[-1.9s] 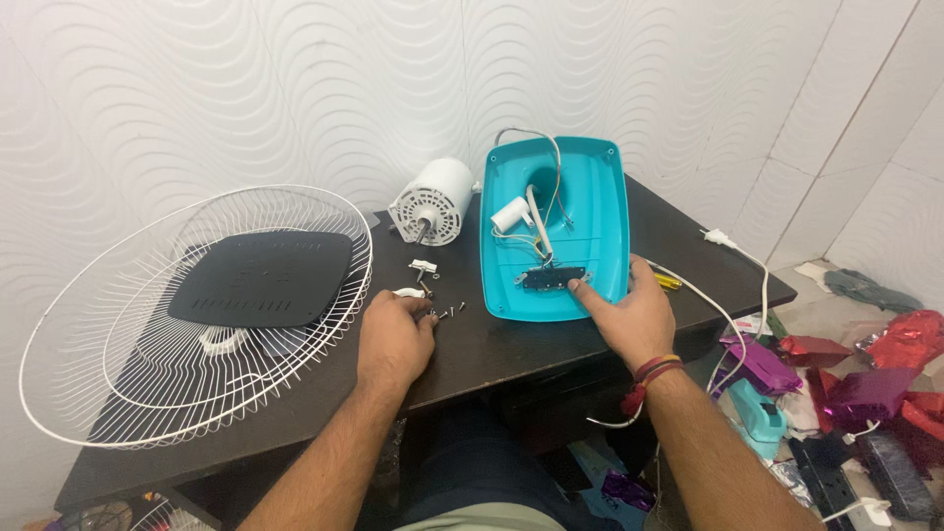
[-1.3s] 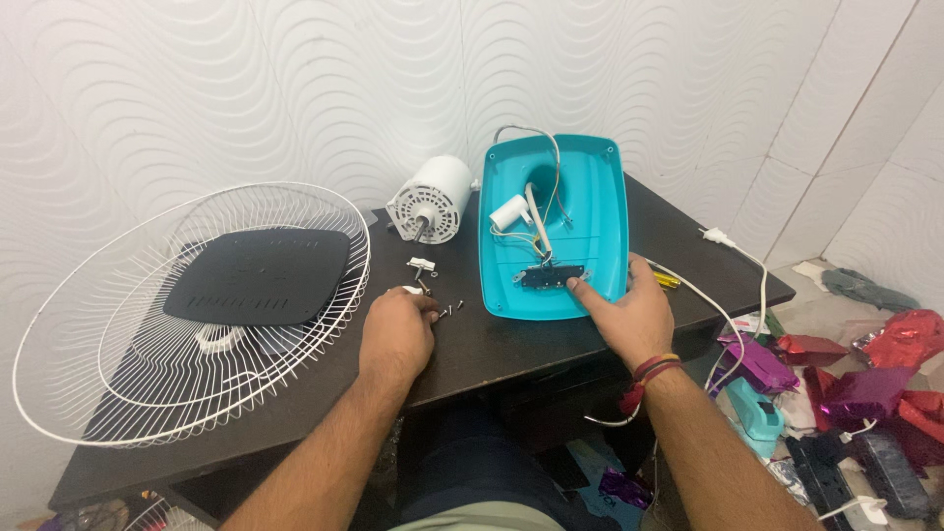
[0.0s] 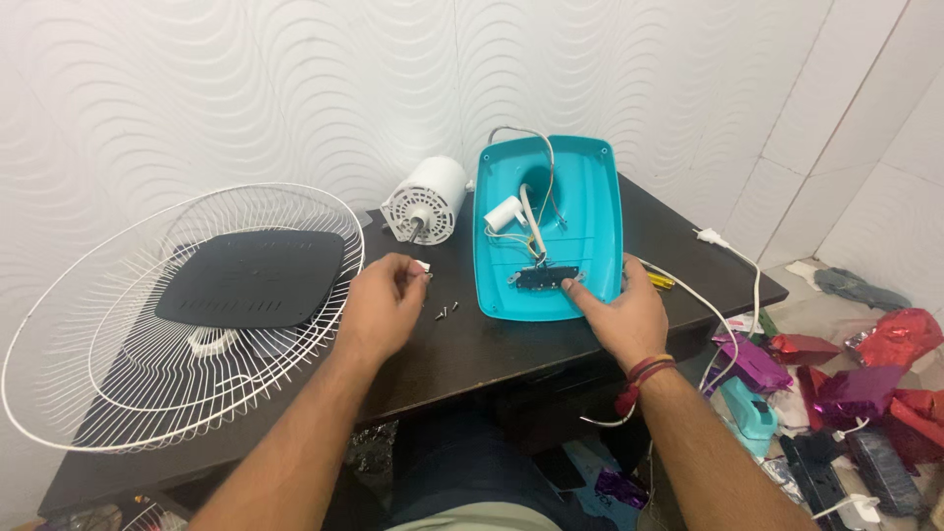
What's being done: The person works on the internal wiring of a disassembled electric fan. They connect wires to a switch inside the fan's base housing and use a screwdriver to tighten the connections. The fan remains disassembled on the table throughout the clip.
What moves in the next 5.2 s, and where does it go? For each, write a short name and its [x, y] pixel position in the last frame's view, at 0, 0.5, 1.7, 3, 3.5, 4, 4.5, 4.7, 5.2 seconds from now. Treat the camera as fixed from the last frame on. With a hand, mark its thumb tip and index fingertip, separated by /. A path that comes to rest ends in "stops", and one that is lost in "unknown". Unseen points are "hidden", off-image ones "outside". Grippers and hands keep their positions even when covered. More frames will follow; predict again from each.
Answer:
teal fan base housing: [549, 226] [549, 226] [526, 228] [538, 225] stops
small metal screw: [423, 274] [396, 311] [508, 327] [495, 315] [506, 307] [509, 292] [520, 292] [524, 290] [528, 289]
left hand: [421, 281]/[415, 277] [402, 332]/[395, 313] [510, 334]/[514, 322] [487, 319]/[494, 312] [483, 333]/[499, 309] [488, 283]/[449, 243] [497, 304]/[468, 257] [491, 309]/[461, 253] [499, 310]/[502, 277]
right hand: [566, 284]/[606, 261] [566, 285]/[608, 260] [560, 286]/[610, 260] [499, 323]/[501, 305] [509, 312]/[509, 301] [511, 297]/[514, 286] [521, 297]/[524, 292] [524, 299]/[525, 295] [529, 295]/[530, 288]

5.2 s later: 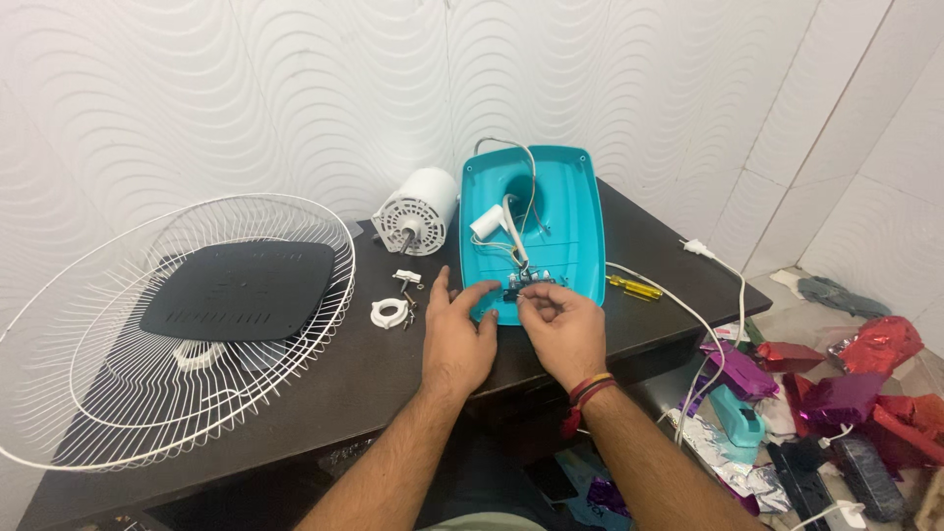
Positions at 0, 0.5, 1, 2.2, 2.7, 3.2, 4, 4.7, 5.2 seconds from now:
small metal screw: [521, 295] [534, 299] [555, 288] hidden [508, 288] [505, 287] stops
left hand: [492, 316]/[495, 283] [500, 308]/[495, 275] [495, 307]/[493, 276] [500, 292]/[502, 280] stops
right hand: [522, 301]/[522, 294] [540, 293]/[541, 290] [562, 277]/[551, 286] [527, 289]/[537, 279] [519, 294]/[521, 291] [513, 289]/[510, 285] [508, 292]/[510, 281] stops

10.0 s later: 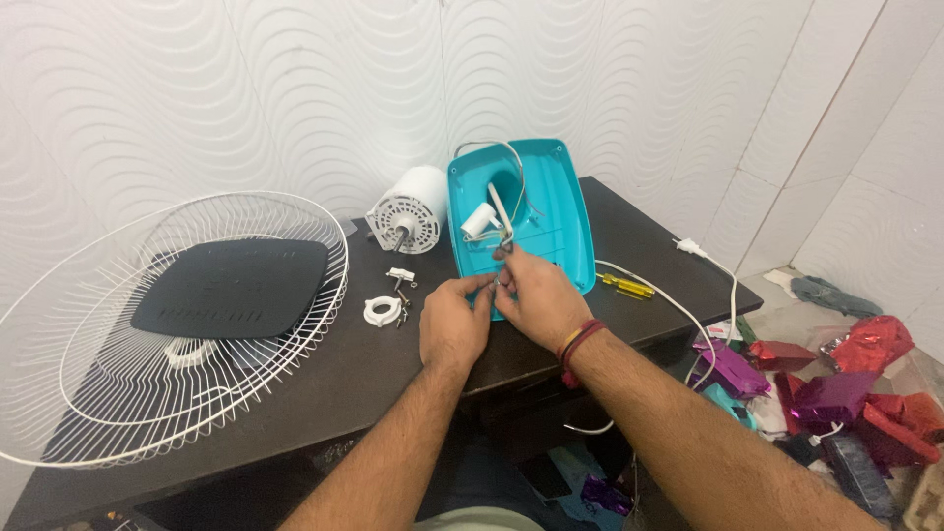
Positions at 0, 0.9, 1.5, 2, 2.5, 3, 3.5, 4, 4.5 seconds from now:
yellow-handled screwdriver: [625, 283] [625, 283] [625, 283] [625, 283] [618, 286] [602, 296] [555, 302] stops
right hand: [497, 291]/[494, 258] [500, 288]/[494, 278] [507, 286]/[499, 262] [594, 277]/[594, 255] [613, 293]/[618, 276] [585, 291]/[586, 290] [529, 299]/[534, 291] [529, 299]/[536, 293] [522, 295]/[529, 295]

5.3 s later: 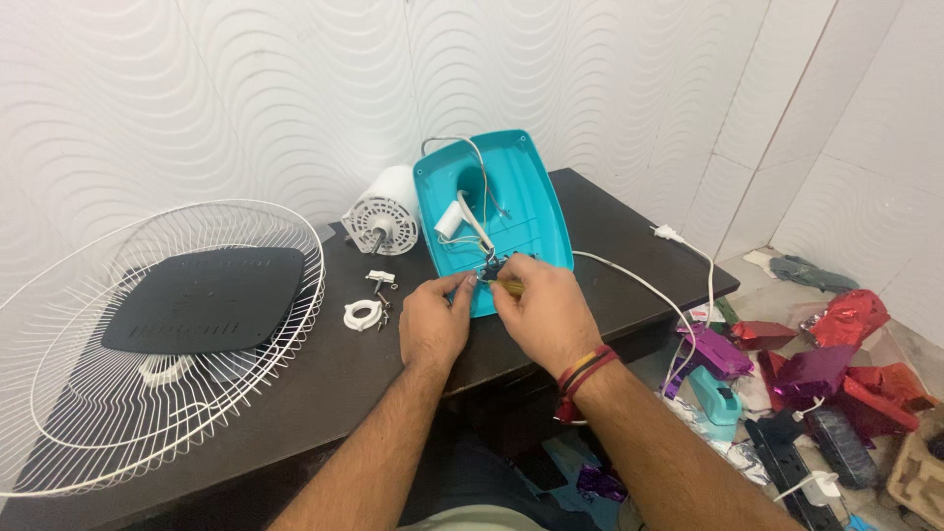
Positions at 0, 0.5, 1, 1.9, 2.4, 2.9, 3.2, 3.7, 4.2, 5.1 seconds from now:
yellow-handled screwdriver: [509, 285] [498, 277] [494, 278] [488, 275] [496, 271] [495, 272] [504, 276] stops
left hand: [474, 278]/[471, 276] [480, 285]/[473, 277] [481, 286]/[476, 276] [483, 286]/[476, 278] [471, 293]/[479, 276] stops

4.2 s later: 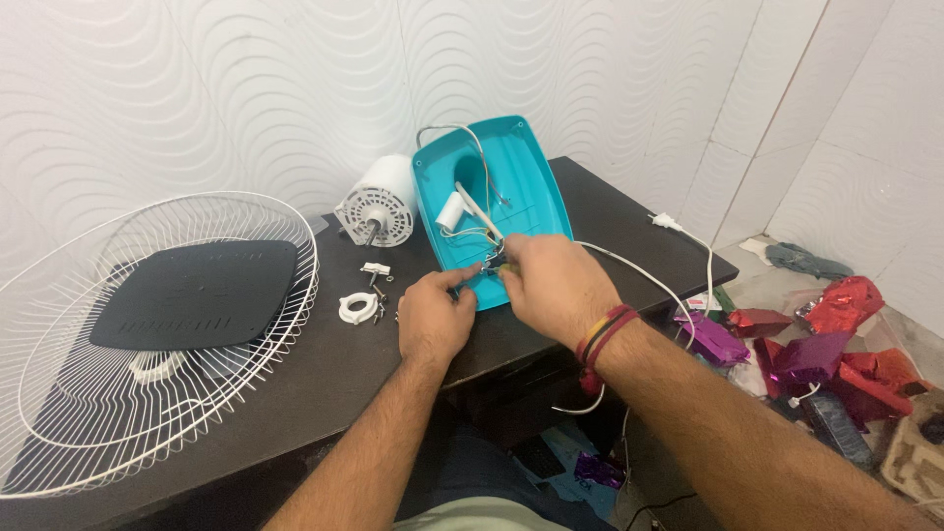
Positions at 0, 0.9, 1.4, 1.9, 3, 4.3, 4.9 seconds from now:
left hand: [470, 292]/[479, 267] [473, 292]/[481, 266] [474, 294]/[480, 261] [474, 293]/[477, 255] [473, 296]/[481, 263] [468, 294]/[448, 263] [470, 290]/[457, 272]
right hand: [502, 271]/[518, 265] [499, 266]/[512, 262] [505, 258]/[523, 260] [503, 267]/[525, 274] [504, 277]/[515, 276] [518, 285]/[520, 267] [503, 265]/[520, 276]

